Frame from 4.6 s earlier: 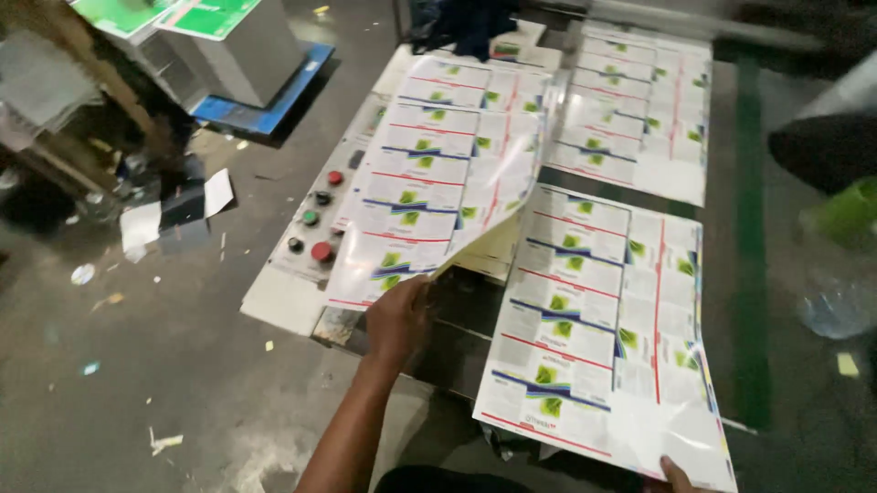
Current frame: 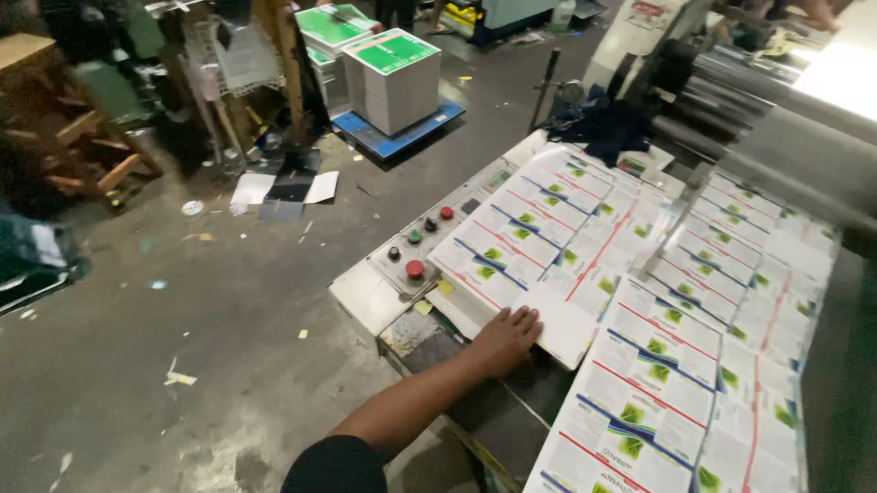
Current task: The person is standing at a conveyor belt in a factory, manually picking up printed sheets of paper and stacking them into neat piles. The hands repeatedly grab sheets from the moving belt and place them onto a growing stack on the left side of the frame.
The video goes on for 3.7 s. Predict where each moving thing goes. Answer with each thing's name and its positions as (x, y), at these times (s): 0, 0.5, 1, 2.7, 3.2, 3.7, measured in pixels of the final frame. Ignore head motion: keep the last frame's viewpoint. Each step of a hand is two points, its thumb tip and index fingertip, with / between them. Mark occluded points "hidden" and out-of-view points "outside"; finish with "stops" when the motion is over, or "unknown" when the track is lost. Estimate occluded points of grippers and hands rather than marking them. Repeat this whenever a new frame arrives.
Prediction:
printed label sheet: (555, 246) (531, 250) (532, 276) hidden hidden hidden
printed label sheet: hidden hidden hidden (528, 238) (538, 239) (530, 274)
left hand: (526, 357)/(537, 323) (510, 335)/(517, 326) (496, 338)/(498, 325) (520, 351)/(519, 308) (504, 329)/(501, 323) (506, 357)/(504, 352)

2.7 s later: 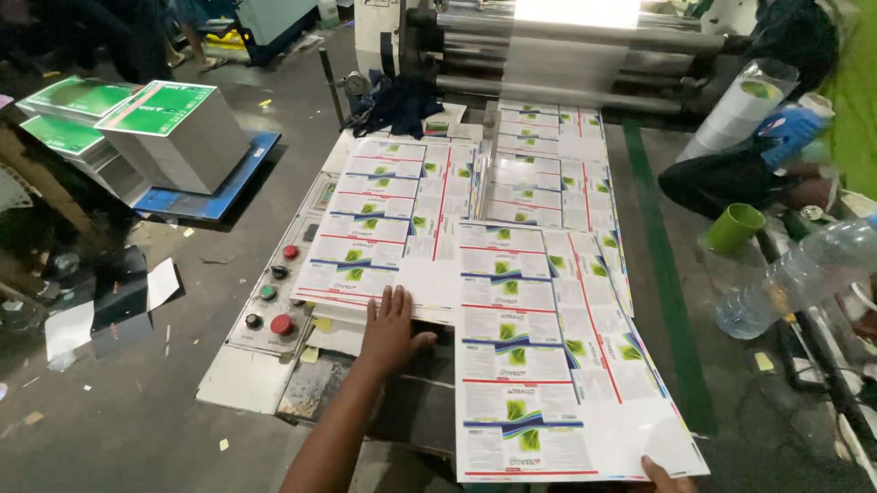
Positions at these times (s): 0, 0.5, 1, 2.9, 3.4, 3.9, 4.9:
printed label sheet: (391, 222) (400, 220) (404, 257) hidden hidden (561, 350) (535, 231)
printed label sheet: hidden hidden hidden (397, 223) (383, 225) (403, 266) (452, 330)
left hand: (429, 330)/(412, 291) (405, 318)/(400, 313) (416, 345)/(412, 341) (435, 333)/(411, 288) (405, 307)/(403, 305) (411, 343)/(409, 337) (501, 439)/(499, 431)

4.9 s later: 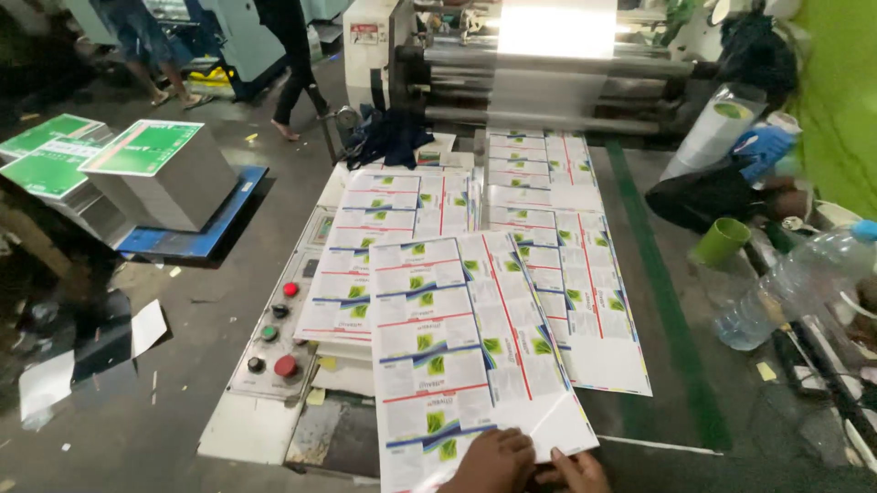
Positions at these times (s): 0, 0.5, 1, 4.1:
printed label sheet: (466, 356) (510, 376) (550, 395) (550, 219)
printed label sheet: (384, 226) (384, 226) (384, 226) (587, 385)
left hand: (527, 466)/(524, 458) (452, 354)/(456, 335) (411, 365)/(412, 342) (409, 347)/(407, 341)

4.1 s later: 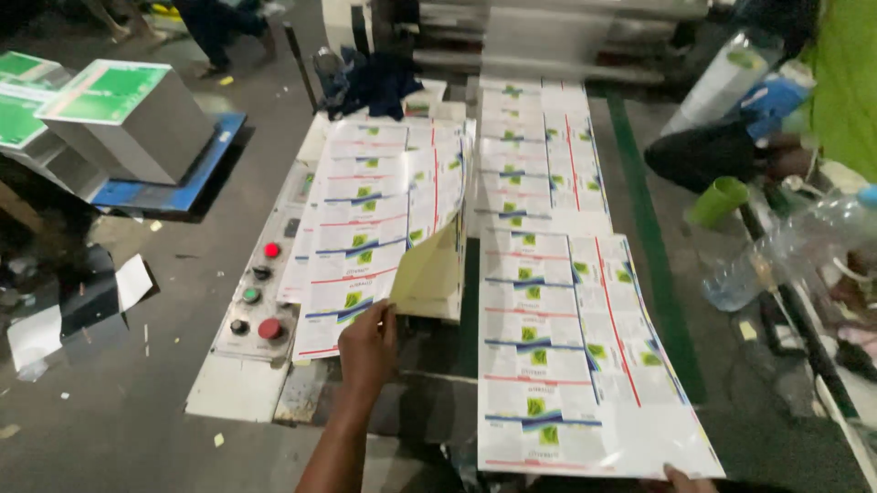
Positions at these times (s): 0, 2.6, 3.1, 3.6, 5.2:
printed label sheet: (575, 349) (537, 163) (537, 163) (537, 163) hidden
printed label sheet: (384, 246) hidden hidden (555, 311) (536, 175)
left hand: (392, 309)/(390, 303) (418, 315)/(407, 287) (400, 287)/(400, 287) (382, 297)/(380, 293) (417, 330)/(402, 289)

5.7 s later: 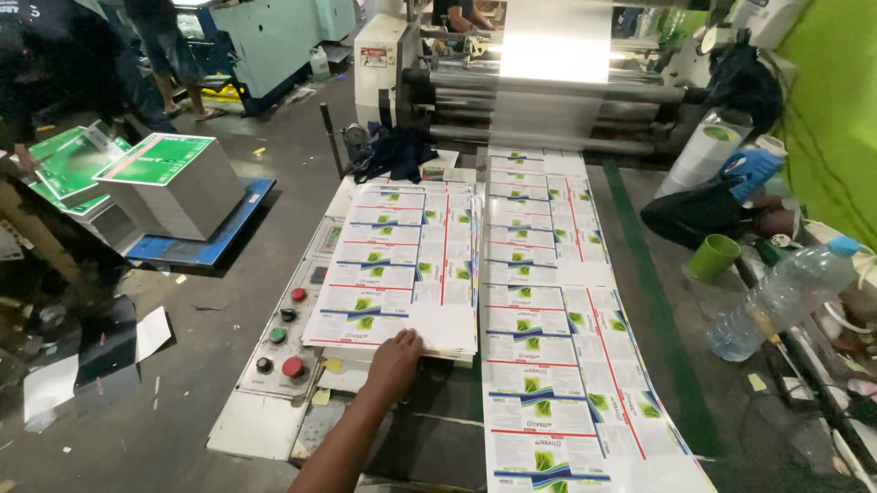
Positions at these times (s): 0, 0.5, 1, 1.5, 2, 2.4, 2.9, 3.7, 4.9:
printed label sheet: hidden (564, 379) (562, 312) (544, 220) (544, 220) (544, 220) (544, 220) (544, 220) hidden
printed label sheet: (397, 267) (401, 274) (396, 284) (458, 316) (545, 367) (585, 397) (575, 370) (539, 216) (539, 216)
printed label sheet: hidden hidden hidden (384, 247) (384, 247) (409, 260) (416, 262) (397, 258) hidden
left hand: (413, 352)/(416, 337) (409, 344)/(404, 348) (388, 354)/(388, 349) (497, 427)/(505, 404) (439, 365)/(433, 339) (404, 350)/(406, 342) (406, 362)/(401, 360) (373, 321)/(374, 309) (407, 380)/(408, 353)

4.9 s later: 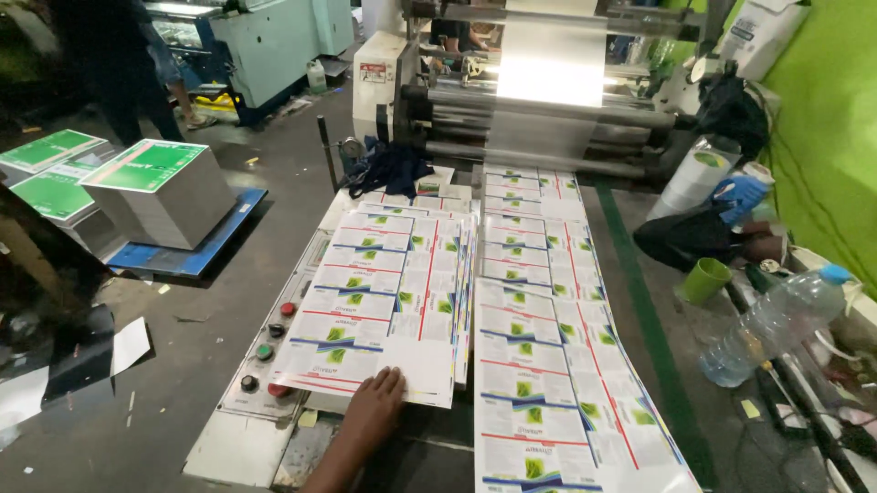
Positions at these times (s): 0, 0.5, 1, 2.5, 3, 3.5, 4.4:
printed label sheet: (381, 301) (378, 307) (368, 298) hidden hidden (577, 412) (553, 353)
printed label sheet: hidden hidden hidden (356, 302) (372, 298) (371, 302) (365, 325)
left hand: (397, 405)/(399, 376) (413, 395)/(398, 389) (371, 346)/(367, 346) (427, 423)/(425, 400) (394, 377)/(393, 374) (402, 386)/(400, 378) (403, 383)/(403, 366)

